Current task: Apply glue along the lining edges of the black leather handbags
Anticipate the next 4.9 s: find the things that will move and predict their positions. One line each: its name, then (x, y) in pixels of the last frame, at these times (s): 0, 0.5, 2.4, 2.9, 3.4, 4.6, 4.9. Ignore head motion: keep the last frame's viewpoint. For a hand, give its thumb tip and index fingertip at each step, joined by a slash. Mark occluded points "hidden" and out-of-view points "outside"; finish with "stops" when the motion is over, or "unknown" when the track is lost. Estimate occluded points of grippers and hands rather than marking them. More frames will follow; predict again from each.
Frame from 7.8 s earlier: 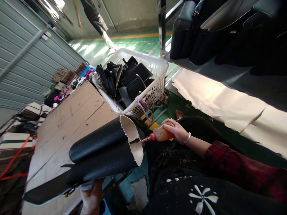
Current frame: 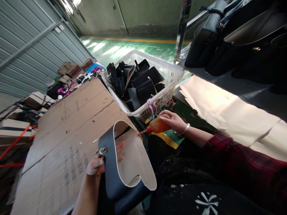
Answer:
glue bottle with red nozzle: (157, 125) (164, 131) (168, 143) (163, 135) (172, 151) (171, 143) (174, 152)
right hand: (158, 118)/(159, 118) (163, 123)/(165, 122) (169, 132)/(169, 133) (166, 126)/(166, 127) (172, 138)/(172, 140) (175, 134)/(174, 134) (175, 140)/(174, 140)

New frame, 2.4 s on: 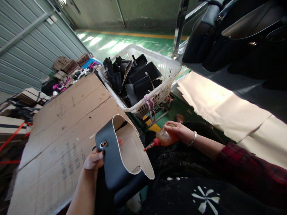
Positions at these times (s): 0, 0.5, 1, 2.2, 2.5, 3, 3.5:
glue bottle with red nozzle: (164, 138) (159, 130) (167, 145) (167, 138) (169, 146) (162, 133) (169, 142)
right hand: (164, 126)/(165, 128) (162, 121)/(162, 123) (168, 133)/(168, 134) (170, 129)/(170, 129) (170, 135)/(169, 135) (165, 124)/(165, 125) (172, 133)/(171, 133)

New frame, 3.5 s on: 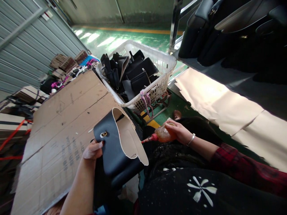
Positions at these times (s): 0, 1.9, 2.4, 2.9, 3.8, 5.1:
black leather handbag: (119, 148) hidden (107, 133) (108, 132) (110, 131) (110, 130)
glue bottle with red nozzle: (163, 134) (175, 133) (167, 125) (155, 110) (148, 112) (154, 122)
right hand: (165, 125)/(166, 126) (183, 123)/(179, 125) (173, 117)/(172, 117) (158, 102)/(159, 103) (148, 103)/(150, 105) (153, 115)/(155, 116)

